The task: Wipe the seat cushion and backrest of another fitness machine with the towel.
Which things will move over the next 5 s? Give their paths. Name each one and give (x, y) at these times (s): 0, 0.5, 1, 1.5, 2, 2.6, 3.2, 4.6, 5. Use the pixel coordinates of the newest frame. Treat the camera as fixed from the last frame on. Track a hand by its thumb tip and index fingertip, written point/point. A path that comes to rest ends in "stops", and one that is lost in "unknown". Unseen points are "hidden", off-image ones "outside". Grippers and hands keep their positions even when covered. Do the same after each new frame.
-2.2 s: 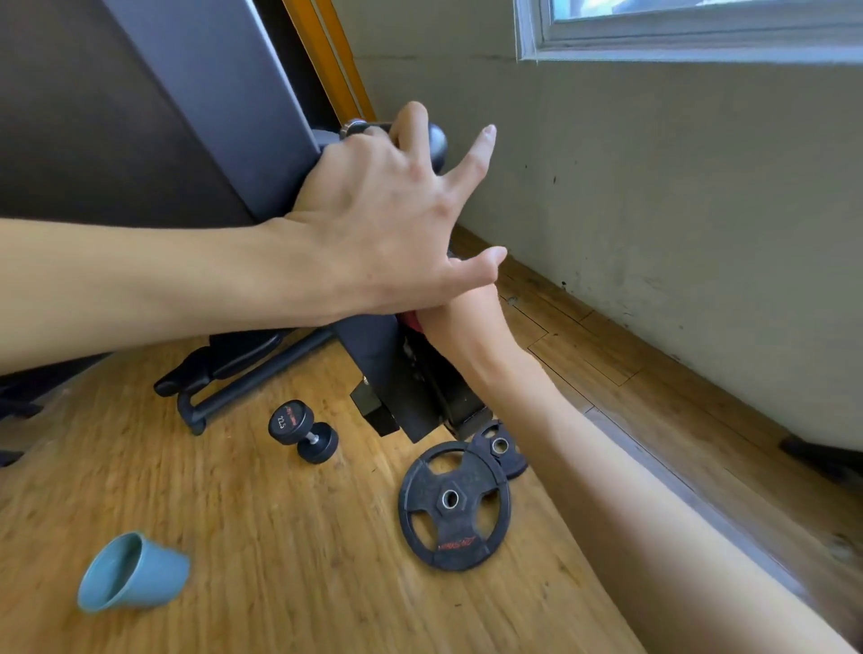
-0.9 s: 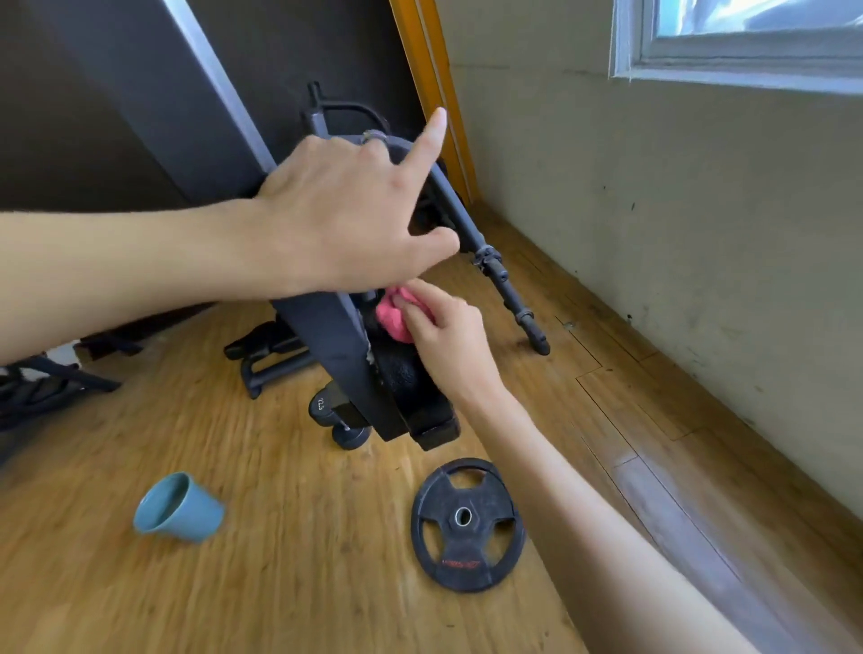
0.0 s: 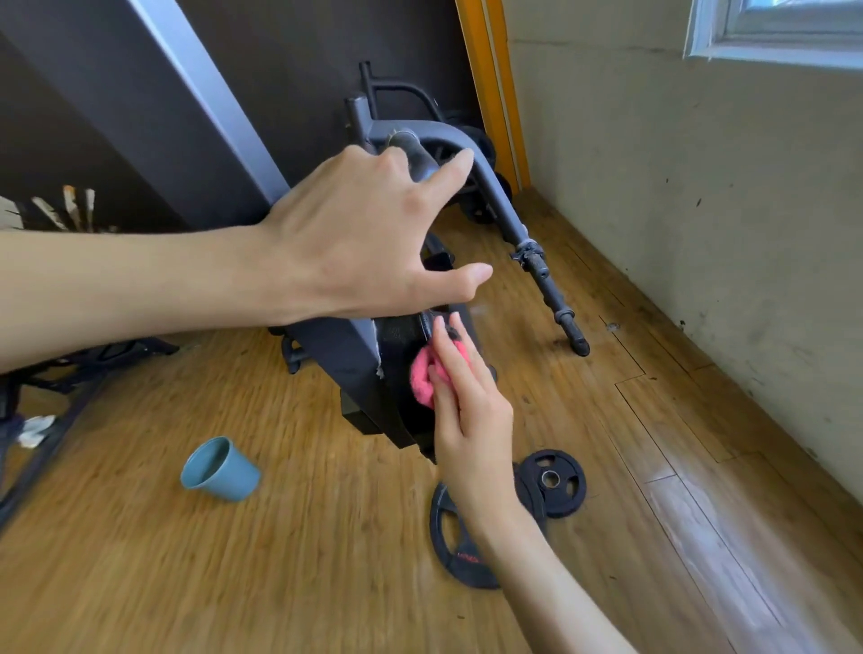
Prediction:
pink towel: (430, 369) (457, 334) (453, 333) (477, 348) (457, 357) (475, 382) (435, 354) (487, 429) (474, 408)
left hand: (488, 260)/(459, 142) (506, 255)/(472, 149) (514, 242)/(475, 157) (540, 255)/(492, 171) (577, 289)/(470, 242) (588, 307)/(447, 263) (610, 330)/(469, 271) (503, 278)/(450, 199) (479, 259)/(439, 184)
right hand: (446, 369)/(439, 322) (463, 305)/(438, 290) (456, 291)/(432, 279) (490, 312)/(459, 300) (436, 361)/(429, 341) (442, 393)/(439, 349) (436, 331)/(434, 341) (492, 430)/(477, 403) (488, 420)/(468, 387)

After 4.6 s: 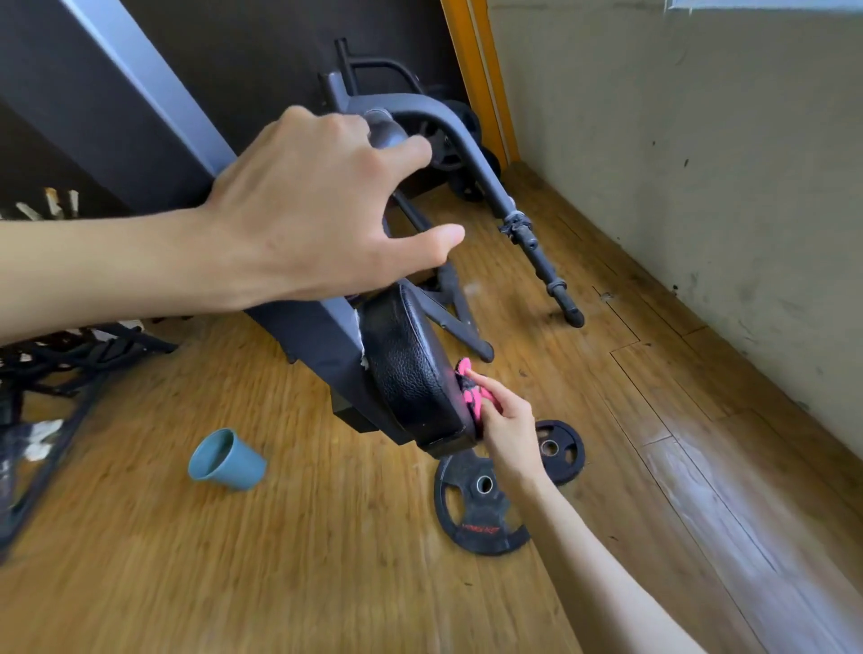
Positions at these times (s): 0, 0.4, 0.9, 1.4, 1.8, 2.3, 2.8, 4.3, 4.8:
pink towel: (471, 391) (456, 371) (434, 347) (377, 346) (479, 366) (433, 313) (415, 279) (448, 311) (447, 303)
left hand: (456, 221)/(407, 152) (438, 209)/(397, 138) (438, 204)/(387, 136) (446, 202)/(394, 138) (448, 208)/(402, 140) (437, 210)/(391, 148) (445, 206)/(393, 151) (453, 210)/(404, 147) (451, 210)/(403, 153)
right hand: (476, 392)/(459, 366) (471, 382)/(449, 350) (422, 370)/(422, 330) (366, 360)/(353, 334) (483, 380)/(494, 345) (440, 312)/(410, 289) (396, 265)/(384, 271) (436, 309)/(426, 281) (432, 293)/(425, 266)

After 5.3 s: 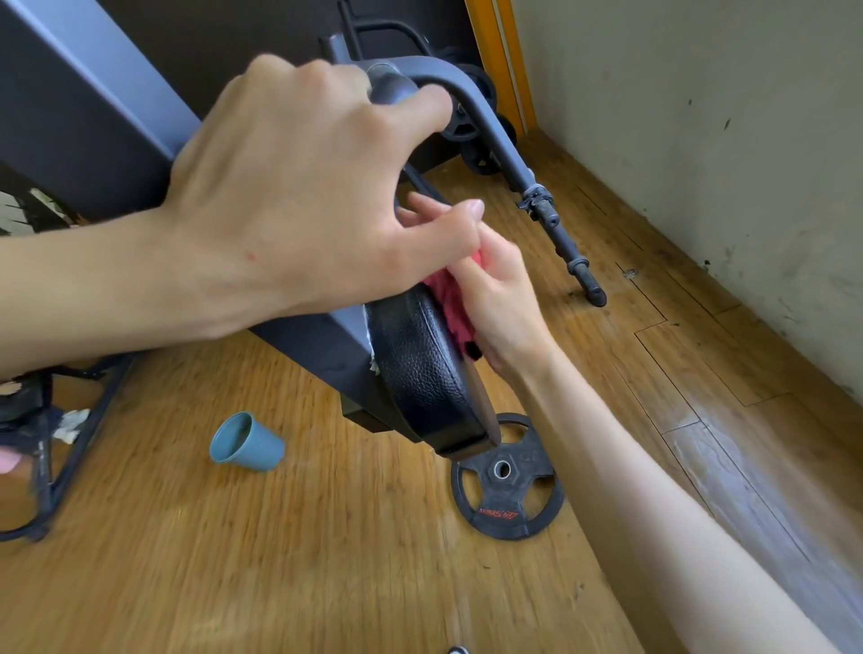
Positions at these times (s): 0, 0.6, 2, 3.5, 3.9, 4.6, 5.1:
pink towel: (454, 299) (502, 385) (494, 346) (417, 299) (460, 326) (428, 287) (476, 339)
left hand: (474, 184)/(415, 118) (510, 200)/(435, 129) (532, 210)/(448, 141) (477, 185)/(421, 110) (470, 183)/(413, 116) (477, 177)/(422, 108) (488, 185)/(421, 121)
right hand: (435, 242)/(411, 222) (478, 355)/(455, 356) (419, 293)/(415, 315) (433, 290)/(408, 279) (468, 335)/(444, 308) (432, 275)/(401, 278) (482, 325)/(461, 315)

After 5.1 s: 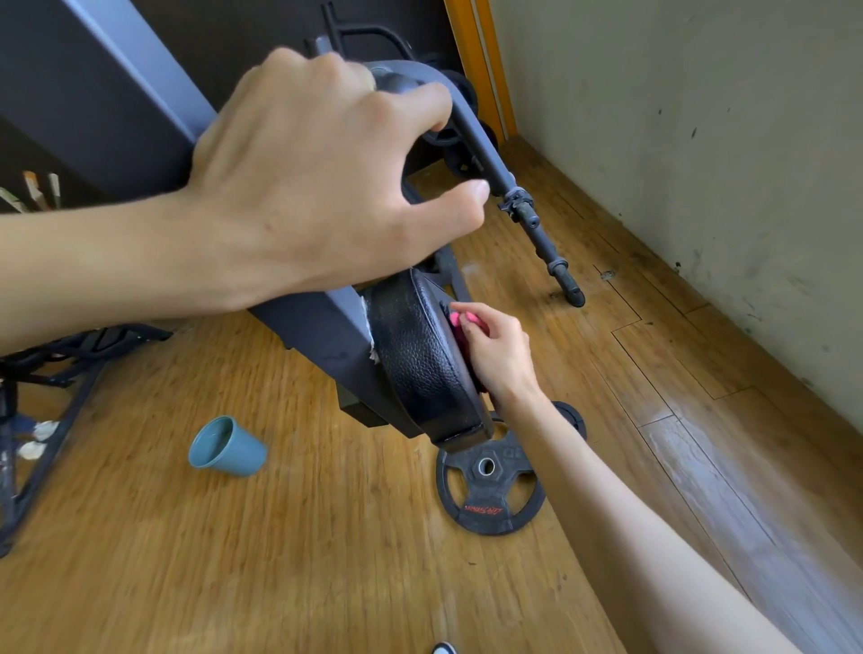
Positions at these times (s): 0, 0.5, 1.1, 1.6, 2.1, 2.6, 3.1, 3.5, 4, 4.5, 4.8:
pink towel: (462, 326) (464, 348) (461, 351) (446, 310) (429, 292) (384, 303) (446, 311) (465, 336) (466, 331) (492, 360) (511, 417)
left hand: (478, 168)/(414, 114) (468, 172)/(399, 120) (466, 173)/(398, 121) (472, 170)/(406, 116) (472, 167)/(403, 122) (474, 165)/(410, 114) (472, 164)/(412, 110) (478, 164)/(419, 101) (486, 159)/(416, 112) (508, 167)/(440, 114) (502, 172)/(440, 109)
right hand: (468, 313)/(449, 303) (465, 349)/(450, 326) (467, 349)/(446, 322) (456, 311)/(435, 284) (445, 286)/(417, 255) (400, 309)/(373, 278) (454, 311)/(446, 267) (466, 336)/(448, 305) (470, 305)/(440, 287) (498, 343)/(469, 319) (502, 396)/(484, 392)

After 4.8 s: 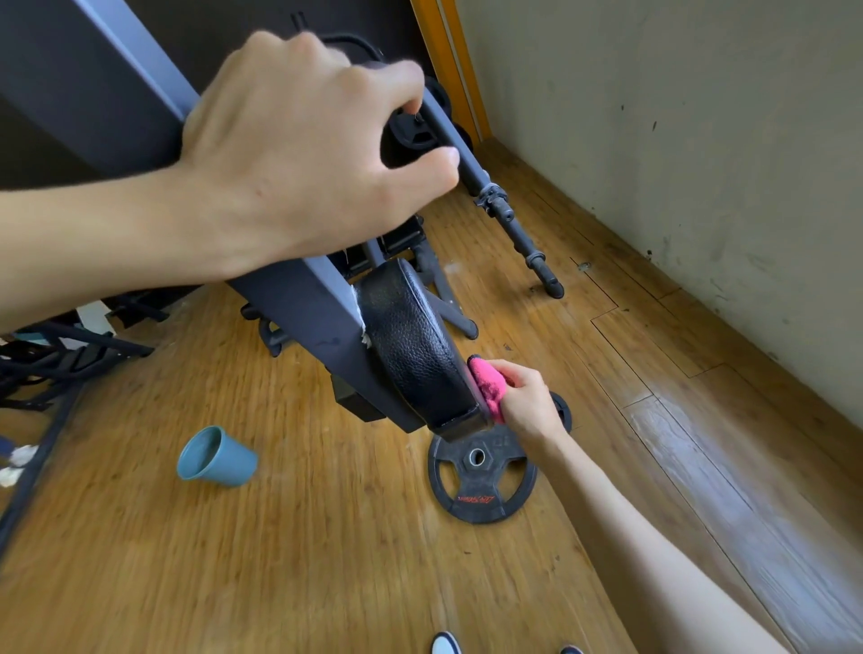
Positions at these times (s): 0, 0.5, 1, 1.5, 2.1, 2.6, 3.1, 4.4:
pink towel: (488, 386) (489, 377) (491, 366) (508, 377) (622, 590) outside outside hidden
left hand: (451, 135)/(398, 89) (440, 136)/(381, 101) (466, 149)/(382, 126) (496, 213)/(474, 60) outside/(683, 421) outside/(823, 545) outside unknown
right hand: (479, 367)/(462, 364) (463, 317)/(430, 317) (478, 354)/(494, 319) (515, 329)/(483, 337) (681, 474)/(667, 442) outside outside unknown

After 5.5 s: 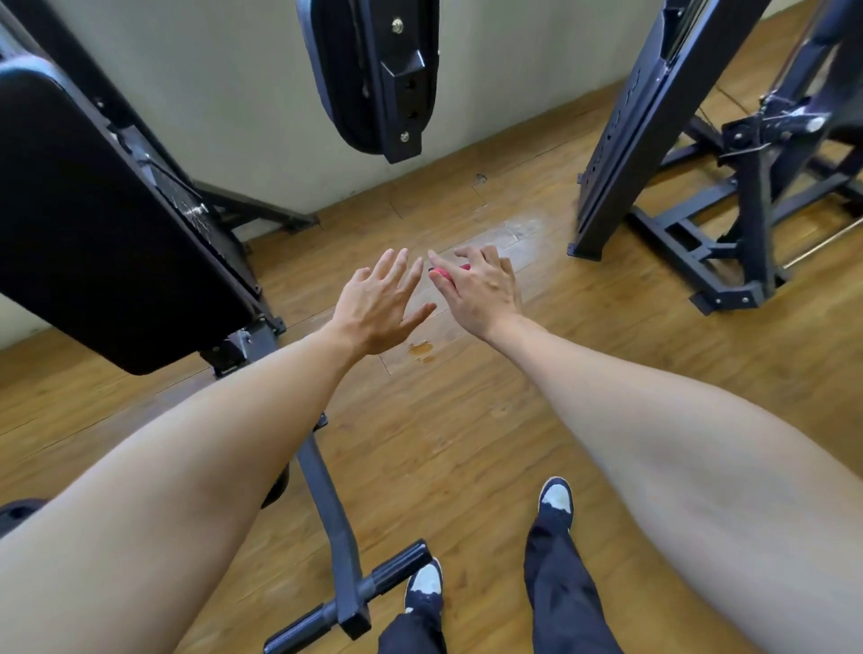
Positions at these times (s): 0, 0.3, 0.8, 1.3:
pink towel: (450, 272) (500, 237) (512, 144) (465, 15)
left hand: (435, 301)/(417, 257) (490, 249)/(455, 226) (513, 153)/(482, 137) (469, 21)/(428, 23)
right hand: (436, 270)/(435, 253) (492, 237)/(482, 223) (510, 137)/(499, 133) (460, 10)/(446, 12)

